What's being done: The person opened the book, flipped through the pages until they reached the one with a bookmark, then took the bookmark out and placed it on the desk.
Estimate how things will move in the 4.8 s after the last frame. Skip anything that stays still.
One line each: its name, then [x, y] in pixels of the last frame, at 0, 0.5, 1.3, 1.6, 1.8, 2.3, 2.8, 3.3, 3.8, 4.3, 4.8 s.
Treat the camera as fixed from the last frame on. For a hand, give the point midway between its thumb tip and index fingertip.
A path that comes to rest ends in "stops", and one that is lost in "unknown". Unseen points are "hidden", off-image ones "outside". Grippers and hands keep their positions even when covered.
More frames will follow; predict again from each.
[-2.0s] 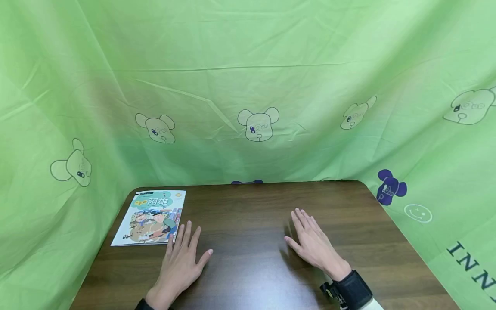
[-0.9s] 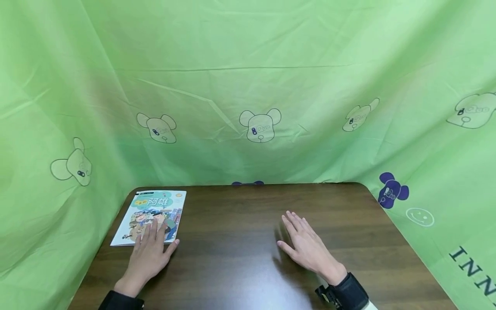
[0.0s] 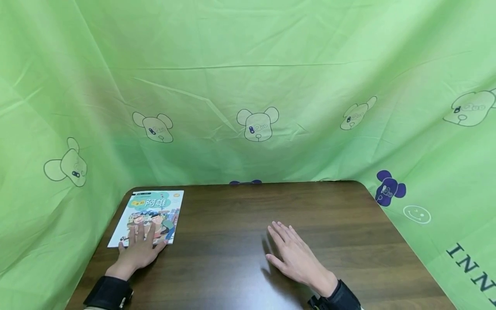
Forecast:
illustrated children's book: [149, 217] [152, 220] [183, 232] [198, 237] [206, 239] [223, 244] [229, 246] stops
left hand: [162, 233] [168, 237] [199, 257] [215, 263] [223, 267] [241, 276] [249, 281] [251, 280] [251, 280] [249, 273] [243, 260]
right hand: [273, 243] [272, 245] [269, 244] [266, 246] [263, 246] [258, 254] [259, 266] [263, 270] [264, 269] [264, 262] [263, 248]

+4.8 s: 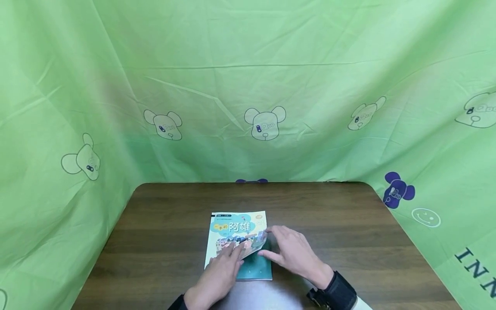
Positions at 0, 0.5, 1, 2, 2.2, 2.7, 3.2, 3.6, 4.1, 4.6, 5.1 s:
illustrated children's book: [238, 244] [238, 244] [238, 245] [216, 243] [211, 244] [210, 243] [211, 244] [215, 245] stops
left hand: [248, 257] [244, 253] [236, 247] [196, 241] [198, 246] [206, 262] [210, 266] [215, 270] [218, 272] stops
right hand: [268, 246] [260, 261] [257, 263] unknown

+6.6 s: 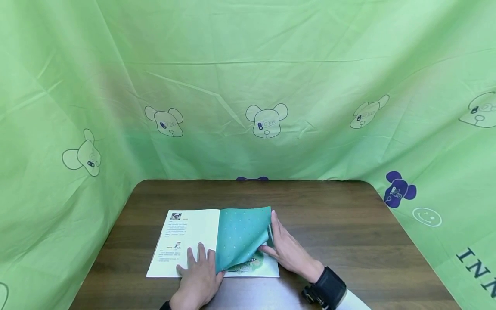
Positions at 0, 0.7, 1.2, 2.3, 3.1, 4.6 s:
left hand: [221, 267] [220, 259] [208, 250] [206, 247] [218, 255] [232, 264]
right hand: [272, 231] [268, 254] [268, 256] [268, 256] [267, 254] [266, 248]

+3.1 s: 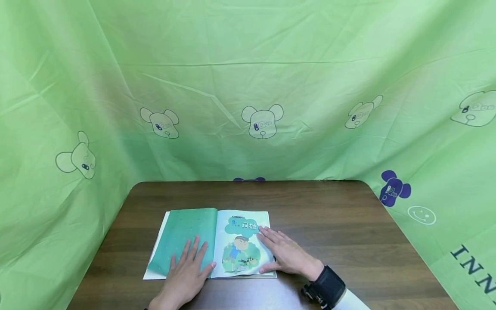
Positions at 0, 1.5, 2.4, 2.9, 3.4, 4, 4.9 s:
left hand: [215, 256] [229, 265] [228, 262] [226, 259] [214, 249] [192, 243] [211, 255]
right hand: [264, 255] [263, 248] [265, 239] [269, 237] [262, 254] unknown

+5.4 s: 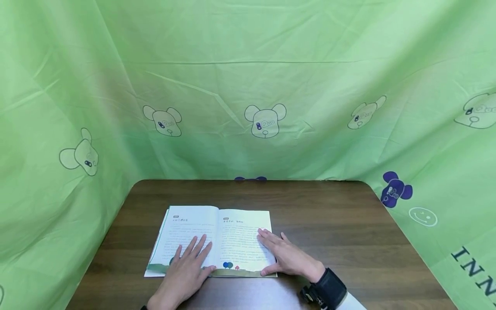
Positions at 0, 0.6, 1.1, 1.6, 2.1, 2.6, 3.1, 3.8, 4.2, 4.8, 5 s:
left hand: [217, 258] [225, 263] [229, 265] [230, 259] [227, 255] [215, 244] [201, 239] [209, 249] [214, 253] [229, 261] [232, 262]
right hand: [264, 256] [264, 256] [262, 252] [262, 246] [271, 232] [265, 249] [265, 256] [268, 262] [265, 259] [264, 248] [265, 243]

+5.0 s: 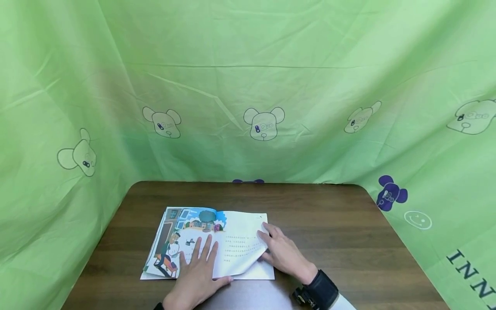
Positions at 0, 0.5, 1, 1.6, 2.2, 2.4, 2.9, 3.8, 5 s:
brown and cream bookmark: hidden hidden hidden [223, 241] [223, 241] [223, 241] [223, 241] [222, 241] [232, 236]
left hand: [229, 263] [237, 258] [226, 253] [203, 236] [210, 246] [212, 252] [216, 258] stops
right hand: [263, 244] [262, 233] [262, 228] [258, 239] [253, 240] [251, 240] [242, 237] [237, 234] [240, 237]

